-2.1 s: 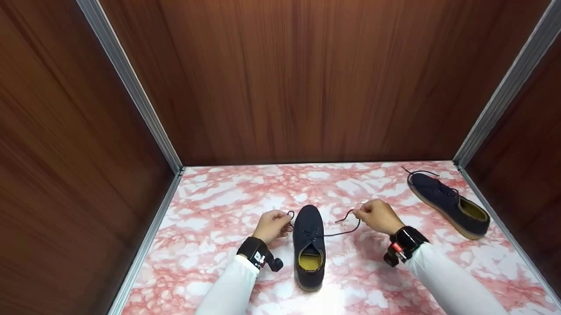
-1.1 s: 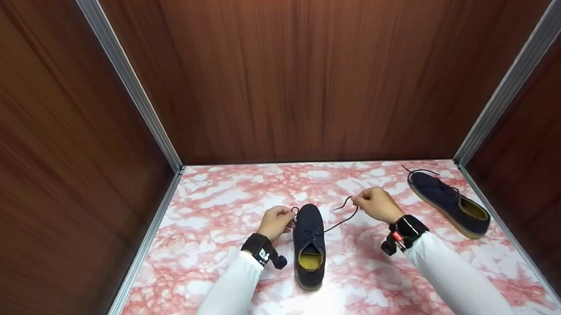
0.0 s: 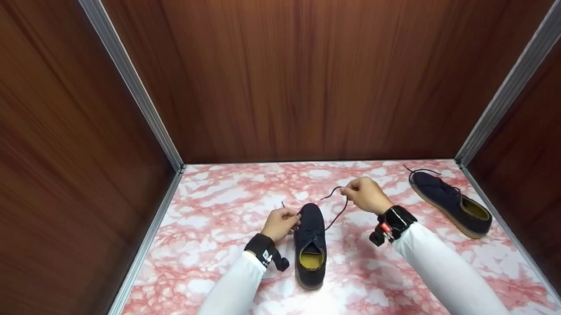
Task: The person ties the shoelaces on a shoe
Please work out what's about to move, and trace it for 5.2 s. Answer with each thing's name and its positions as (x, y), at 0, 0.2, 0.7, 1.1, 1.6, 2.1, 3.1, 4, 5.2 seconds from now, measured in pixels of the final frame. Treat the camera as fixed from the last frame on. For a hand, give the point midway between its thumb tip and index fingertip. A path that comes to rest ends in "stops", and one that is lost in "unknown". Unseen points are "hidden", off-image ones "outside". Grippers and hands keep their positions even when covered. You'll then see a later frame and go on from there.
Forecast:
left hand: (305, 214) (306, 216) (307, 219) (306, 220) (304, 218) (303, 219) (302, 221) (282, 216) (289, 222)
right hand: (347, 192) (344, 190) (324, 185) (311, 184) (328, 204) (311, 234) (313, 233) (318, 227) (318, 228)

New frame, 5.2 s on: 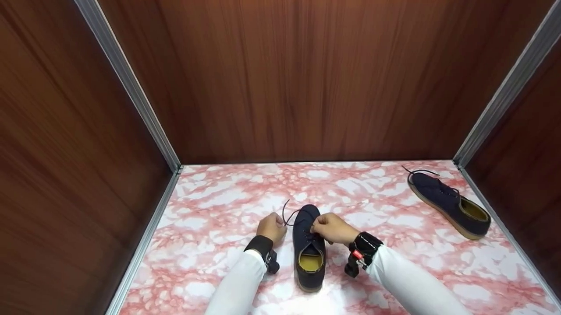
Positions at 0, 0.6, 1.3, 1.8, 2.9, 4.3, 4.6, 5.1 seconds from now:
dark shoelace: (308, 228) (308, 230) (310, 230) (310, 233) (315, 237) stops
left hand: (288, 223) (286, 226) (285, 221) (295, 229) (316, 245) (314, 227) stops
right hand: (318, 229) (317, 224) (320, 223) (323, 220) (325, 220) (323, 217) (322, 216) (332, 211)

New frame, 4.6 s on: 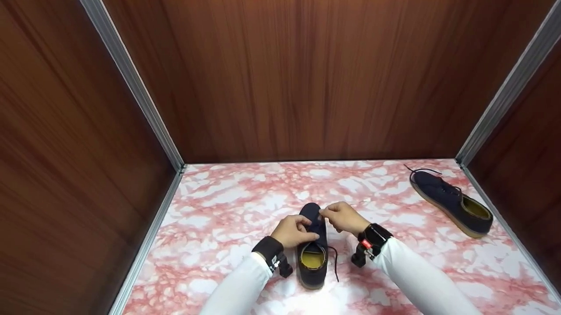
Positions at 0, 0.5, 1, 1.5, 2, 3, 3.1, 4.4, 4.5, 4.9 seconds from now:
left hand: (319, 227) (315, 226) (309, 226) (307, 221) (307, 220) (313, 231) stops
right hand: (324, 214) (334, 209) (330, 226) (321, 241) (323, 240) (326, 232) (326, 230) stops

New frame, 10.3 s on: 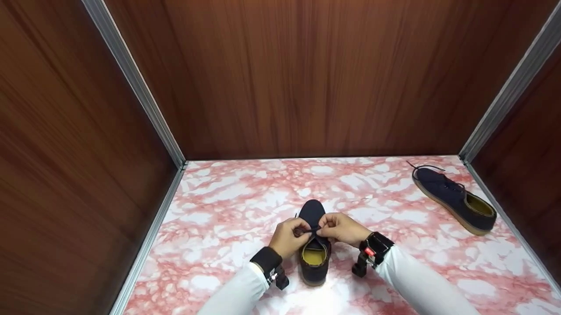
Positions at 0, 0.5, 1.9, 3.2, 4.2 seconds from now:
left hand: (315, 230) (314, 229) (304, 230) stops
right hand: (323, 230) (326, 228) (328, 220) (345, 219) (340, 215)

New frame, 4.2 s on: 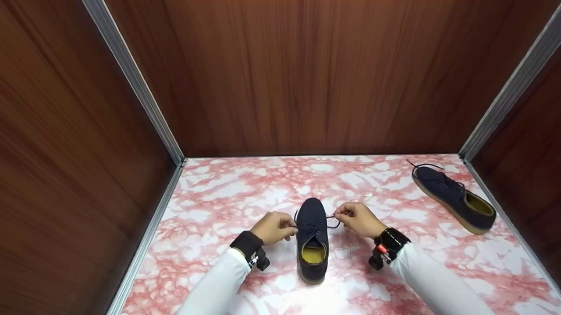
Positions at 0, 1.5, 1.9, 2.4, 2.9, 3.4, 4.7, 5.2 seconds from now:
right hand: (339, 213) (323, 232) (332, 241) (326, 212) (318, 211) (320, 206) (339, 210) (335, 209)

